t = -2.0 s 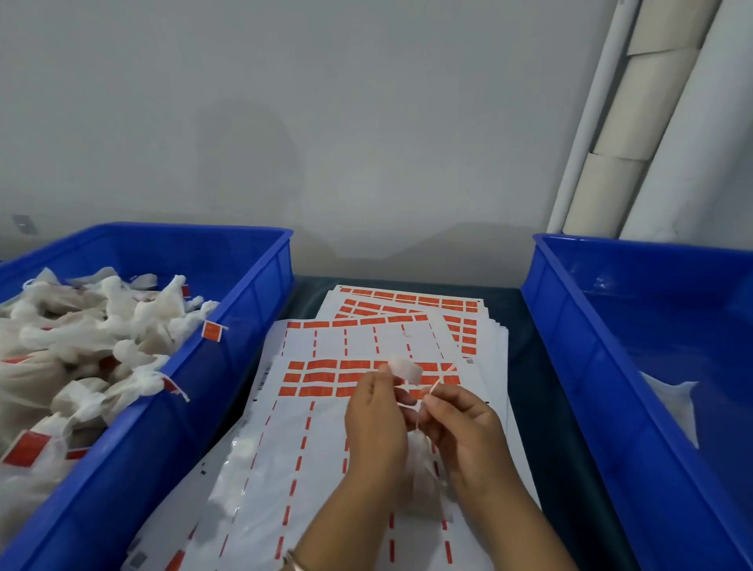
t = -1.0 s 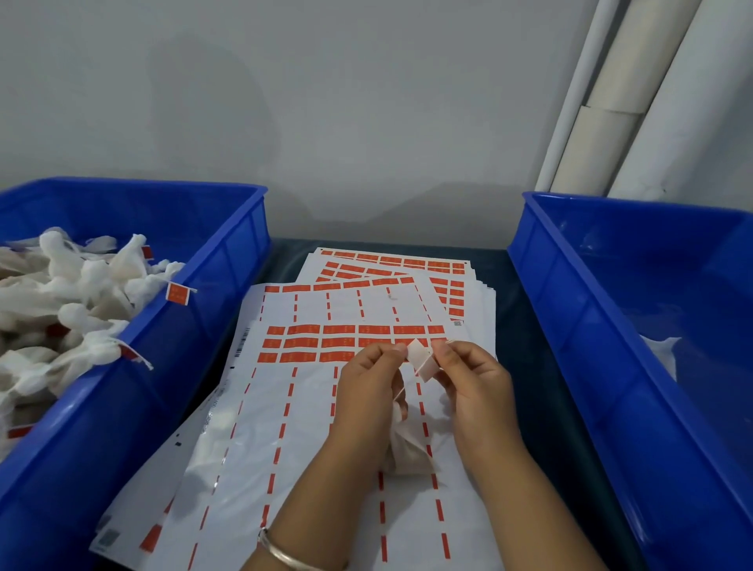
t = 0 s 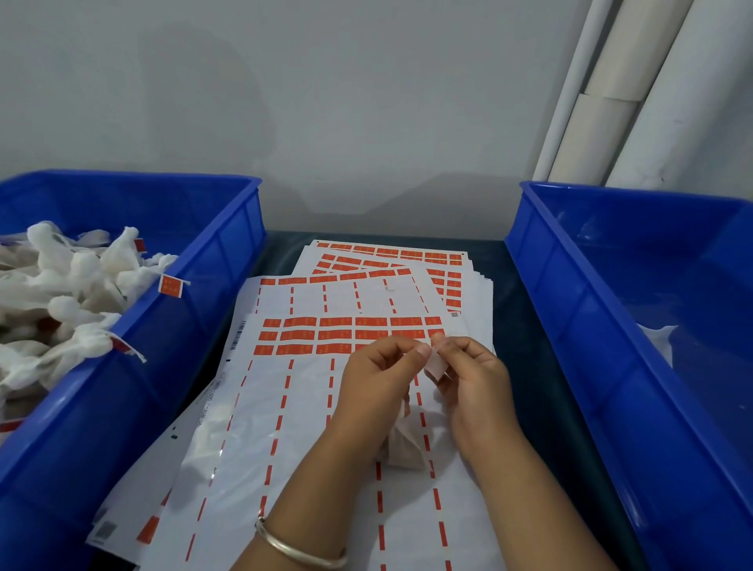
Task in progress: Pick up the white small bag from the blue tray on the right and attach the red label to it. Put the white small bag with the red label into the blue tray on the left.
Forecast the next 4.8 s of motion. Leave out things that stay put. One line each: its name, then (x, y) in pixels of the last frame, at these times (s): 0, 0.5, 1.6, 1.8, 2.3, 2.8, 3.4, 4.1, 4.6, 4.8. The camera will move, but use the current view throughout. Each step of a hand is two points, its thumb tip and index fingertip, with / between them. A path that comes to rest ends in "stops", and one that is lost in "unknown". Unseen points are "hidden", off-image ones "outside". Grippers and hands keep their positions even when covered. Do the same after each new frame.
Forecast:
small white drawstring bag: (404, 439) (403, 446) (401, 435) (401, 432) (400, 433) (413, 432) (405, 404) (74, 247) (54, 289) (48, 301)
red label: (434, 363) (444, 365) (421, 347) (418, 347) (417, 346) (441, 339) (421, 341) outside (43, 243) (78, 275)
left hand: (426, 340)/(437, 350) (448, 358)/(448, 357) (414, 334)/(415, 332) (409, 332)/(410, 331) (410, 334)/(411, 334) (433, 350)/(432, 352) (409, 333)/(414, 333) outside (4, 292)/(11, 292) outside/(2, 279)
right hand: (437, 333)/(427, 332) (440, 336)/(431, 331) (417, 341)/(424, 321) (415, 342)/(426, 320) (418, 342)/(416, 334) (442, 337)/(441, 332) (449, 334)/(429, 338) (447, 339)/(424, 353) (434, 340)/(414, 361) (422, 346)/(404, 366)

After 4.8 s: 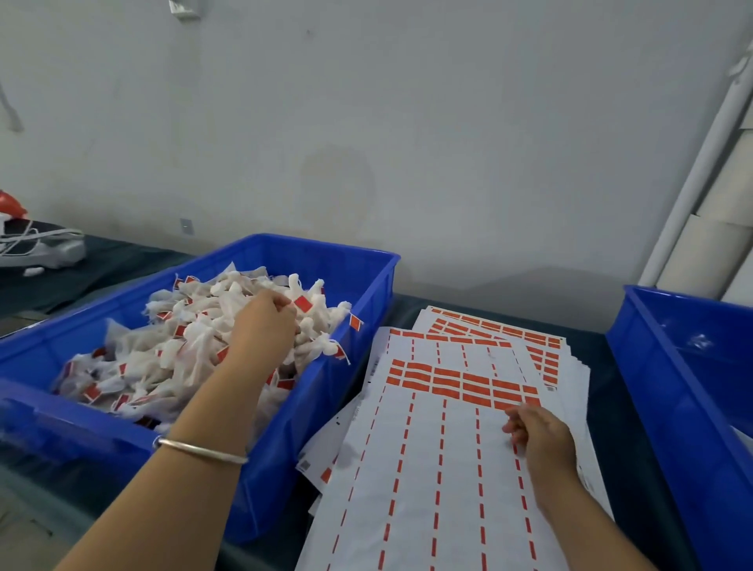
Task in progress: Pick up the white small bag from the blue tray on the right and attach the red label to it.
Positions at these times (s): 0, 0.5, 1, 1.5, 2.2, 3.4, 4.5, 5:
small white drawstring bag: (306, 319) (283, 332) stops
small white drawstring bag: (745, 441) (745, 441) (745, 441) (750, 458) (743, 350) (505, 417) (501, 428) (506, 429)
red label: (338, 307) (337, 342) stops
left hand: (290, 304)/(289, 303) (463, 392)/(462, 380) (534, 487)/(520, 449) (537, 485)/(518, 448) (537, 481)/(520, 452) (496, 411)/(502, 401) (459, 380)/(461, 387) (448, 372)/(444, 367)
right hand: (522, 404)/(505, 416) (484, 414)/(482, 412) outside outside outside (502, 407)/(499, 398) (477, 419)/(481, 423) (496, 416)/(487, 431)

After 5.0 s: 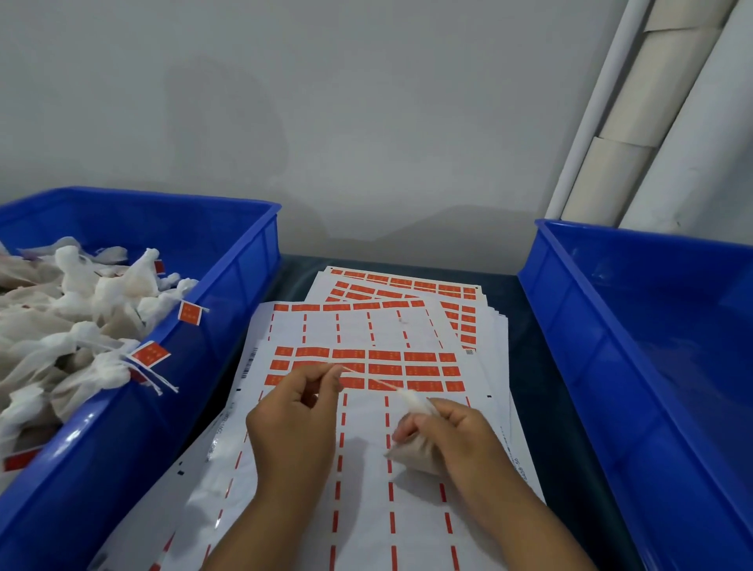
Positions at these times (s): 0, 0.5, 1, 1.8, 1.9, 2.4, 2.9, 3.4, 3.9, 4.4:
small white drawstring bag: (418, 441) (442, 404) (415, 438) (420, 425) (422, 423) (411, 431) (411, 431) (415, 458) (416, 482) (439, 475)
left hand: (339, 367)/(333, 359) (415, 422)/(417, 433) (409, 406)/(411, 417) (398, 401)/(402, 413) (391, 397)/(395, 408) (393, 411)/(410, 429) (392, 405)/(408, 425) (381, 392)/(390, 400) (345, 372)/(352, 378) (361, 379)/(369, 380)
right hand: (406, 412)/(395, 440) (418, 393)/(411, 376) (396, 416)/(402, 444) (410, 404)/(406, 406) (420, 408)/(408, 397) (392, 428)/(391, 418) (390, 424)/(390, 410) (398, 422)/(401, 406) (396, 439)/(380, 408) (413, 431)/(387, 394)

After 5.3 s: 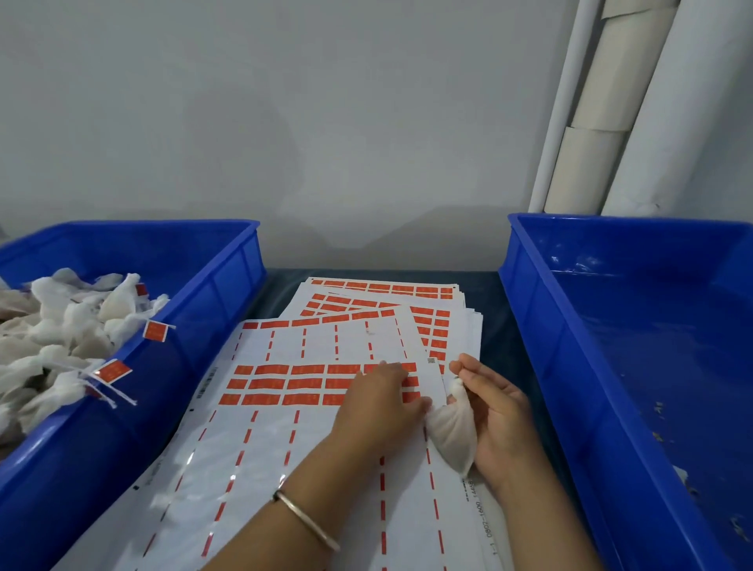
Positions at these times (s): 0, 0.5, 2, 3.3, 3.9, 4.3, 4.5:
small white drawstring bag: (453, 431) (449, 429) (441, 428) (443, 429) (435, 427) (408, 431) (403, 434)
red label: hidden hidden hidden hidden hidden (388, 374) (374, 364)
left hand: (429, 390)/(412, 366) (426, 401)/(411, 369) (421, 399)/(415, 393) (421, 395)/(419, 390) (418, 386)/(417, 378) (384, 359)/(387, 368) (356, 348)/(368, 357)
right hand: (453, 371)/(447, 363) (449, 367)/(446, 361) (440, 371)/(432, 364) (442, 369)/(434, 362) (438, 371)/(429, 360) (425, 374)/(420, 346) (420, 372)/(413, 345)

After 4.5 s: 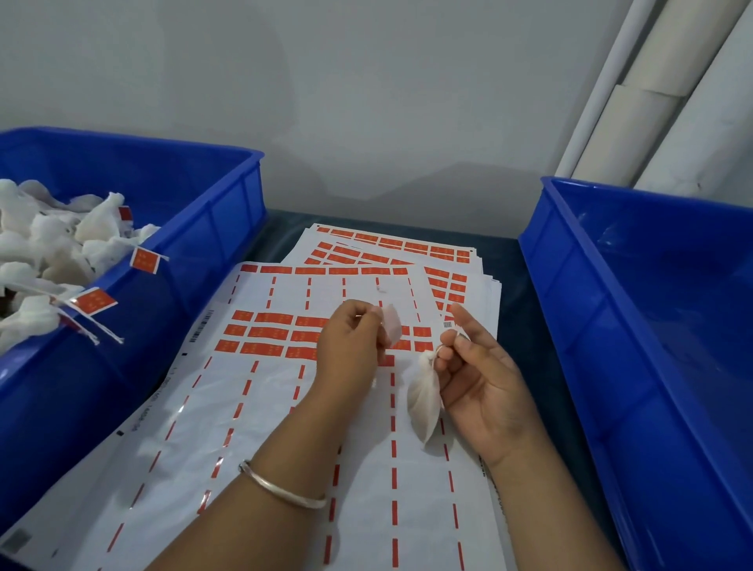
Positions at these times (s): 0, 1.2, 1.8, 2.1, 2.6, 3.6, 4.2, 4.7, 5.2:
red label: (391, 323) (443, 341) (444, 348) (441, 348) (443, 346) (457, 352) (458, 357) (446, 345) (445, 349)
left hand: (372, 303)/(384, 314) (426, 312)/(421, 322) (427, 316)/(429, 324) (423, 314)/(426, 318) (424, 313)/(434, 324) (455, 330)/(459, 340) (460, 354)/(456, 350) (444, 343)/(449, 344) (444, 330)/(447, 332)
right hand: (450, 337)/(442, 306) (464, 331)/(469, 308) (478, 316)/(476, 308) (463, 324)/(444, 323) (445, 340)/(441, 339) (461, 335)/(451, 329) (464, 339)/(449, 334) (446, 341)/(449, 316) (440, 346)/(448, 312)

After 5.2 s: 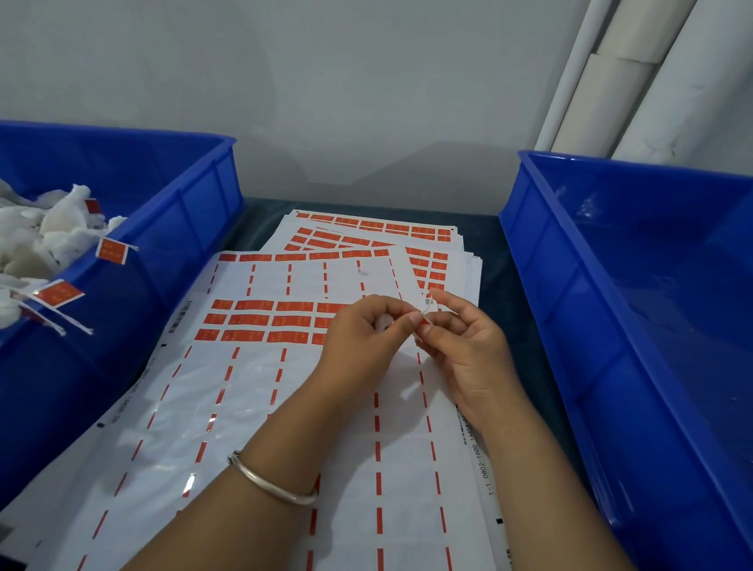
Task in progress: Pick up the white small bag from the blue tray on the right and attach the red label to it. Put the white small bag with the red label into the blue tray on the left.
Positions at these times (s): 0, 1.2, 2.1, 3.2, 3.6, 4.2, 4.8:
small white drawstring bag: hidden (348, 317) outside hidden hidden hidden hidden
flat white drawstring bag: hidden hidden hidden (722, 457) (722, 457) (712, 402) (703, 350)
red label: (422, 324) (358, 288) hidden hidden hidden hidden hidden
left hand: (421, 305)/(423, 307) (345, 268)/(350, 254) outside (383, 413)/(366, 374) (382, 428)/(367, 400) (377, 426)/(363, 390) (381, 422)/(366, 384)
right hand: (417, 321)/(425, 288) (414, 316)/(414, 308) (375, 353)/(380, 376) (750, 312)/(679, 307) outside/(746, 559) (610, 389)/(638, 404) (704, 333)/(698, 302)

